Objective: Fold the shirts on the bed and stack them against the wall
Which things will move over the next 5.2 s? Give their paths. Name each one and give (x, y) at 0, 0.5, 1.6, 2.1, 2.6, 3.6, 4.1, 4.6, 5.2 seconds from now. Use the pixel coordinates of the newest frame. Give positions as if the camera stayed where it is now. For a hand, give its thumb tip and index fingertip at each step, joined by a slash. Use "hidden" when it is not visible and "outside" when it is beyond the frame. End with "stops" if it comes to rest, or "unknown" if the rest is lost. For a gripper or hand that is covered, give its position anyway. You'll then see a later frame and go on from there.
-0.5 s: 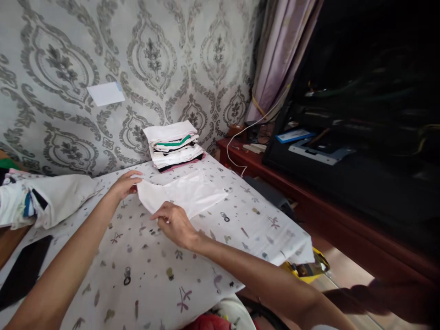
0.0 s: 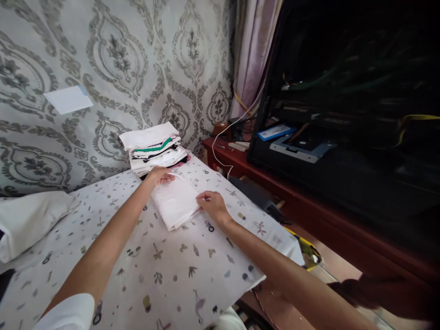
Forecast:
plain white shirt: (176, 202) (184, 199) (184, 196) (181, 197) (176, 195) (181, 200) (180, 198) (191, 193) (187, 189)
left hand: (175, 170)/(171, 171) (182, 169)/(181, 173) (168, 194)/(171, 187) (178, 205)/(175, 193) (193, 216)/(193, 202) (155, 192)/(152, 186) (166, 195)/(163, 197) (187, 182)/(185, 181) (190, 187)/(193, 179)
right hand: (198, 200)/(196, 200) (208, 201)/(204, 198) (181, 207)/(180, 205) (184, 215)/(179, 217) (169, 193)/(168, 188) (179, 174)/(176, 170) (176, 185)/(172, 183) unknown

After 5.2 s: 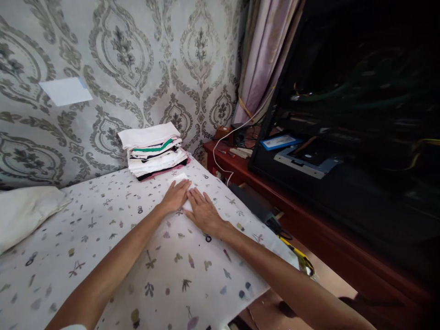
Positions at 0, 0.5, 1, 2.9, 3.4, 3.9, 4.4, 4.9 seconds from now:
plain white shirt: (186, 194) (185, 194) (186, 198) (145, 134) stops
white printed T-shirt with black sleeves: (27, 212) (27, 212) (27, 212) (27, 212) (22, 210) (22, 211) (151, 218) (154, 223)
left hand: (188, 192)/(191, 183) (176, 176)/(175, 171) (188, 199)/(185, 189) (125, 217)/(140, 214) outside outside/(7, 183) (70, 232)/(68, 234) (149, 242)/(147, 239)
right hand: (185, 208)/(184, 193) (187, 207)/(190, 194) (196, 193)/(195, 192) (131, 137)/(133, 135) (116, 181)/(117, 182) (122, 215)/(129, 217) unknown

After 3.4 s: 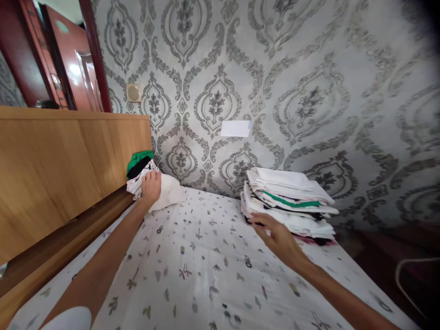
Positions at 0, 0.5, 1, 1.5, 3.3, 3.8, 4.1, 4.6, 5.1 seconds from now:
white printed T-shirt with black sleeves: (167, 191) (169, 193) (283, 306) (279, 311) (294, 262) (256, 198) (215, 275) (203, 291) (220, 303)
left hand: (159, 181)/(162, 176) (177, 176)/(179, 175) (219, 255)/(211, 252) outside (134, 155)/(119, 162) unknown
right hand: (254, 224)/(248, 221) (255, 272)/(250, 274) unknown

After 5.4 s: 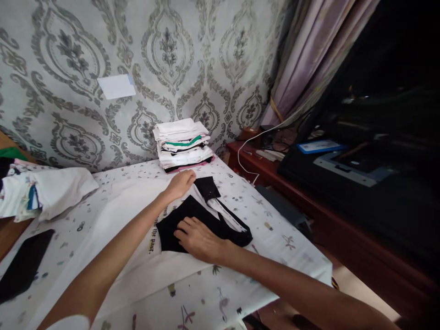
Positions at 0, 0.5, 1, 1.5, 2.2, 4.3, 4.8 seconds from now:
white printed T-shirt with black sleeves: (155, 240) (154, 233) (150, 243) (153, 241) (154, 227) (161, 268) (162, 257)
left hand: (193, 178)/(196, 179) (194, 181)/(198, 179) (159, 206)/(157, 211) (120, 187)/(124, 179) (112, 172)/(113, 169) outside (114, 213)/(113, 205)
right hand: (179, 239)/(177, 236) (183, 229)/(181, 210) (186, 225)/(188, 224) (191, 206)/(193, 203) (199, 138)/(195, 135) outside/(256, 319) (261, 302)/(252, 294)

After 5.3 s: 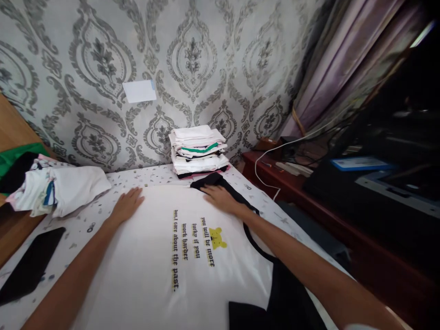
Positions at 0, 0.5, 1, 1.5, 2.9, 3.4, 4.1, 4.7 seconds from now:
white printed T-shirt with black sleeves: (177, 257) (177, 256) (178, 259) (172, 259) (170, 282) (175, 266) (176, 256) (175, 256)
left hand: (143, 198)/(142, 191) (139, 196)/(138, 189) (137, 195)/(137, 189) (137, 194)/(136, 189) outside/(201, 285) (131, 224)/(126, 212) (126, 195)/(126, 188) (124, 184)/(123, 187)
right hand: (204, 197)/(201, 190) (214, 185)/(213, 185) (197, 183)/(191, 179) (239, 199)/(238, 192) outside (217, 230)/(216, 217) (218, 183)/(218, 175) (217, 163)/(217, 163)

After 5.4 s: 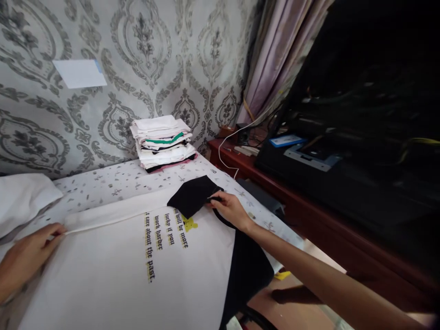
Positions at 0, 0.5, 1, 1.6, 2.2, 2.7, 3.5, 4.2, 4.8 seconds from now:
white printed T-shirt with black sleeves: (149, 257) (151, 261) (149, 258) (154, 251) (152, 261) (149, 269) (152, 272) (150, 273) (156, 268)
right hand: (209, 199)/(209, 200) (216, 204)/(216, 205) (215, 187)/(216, 190) (216, 174)/(213, 174) (210, 179)/(206, 178) (201, 226)/(192, 213) (209, 198)/(199, 197) unknown

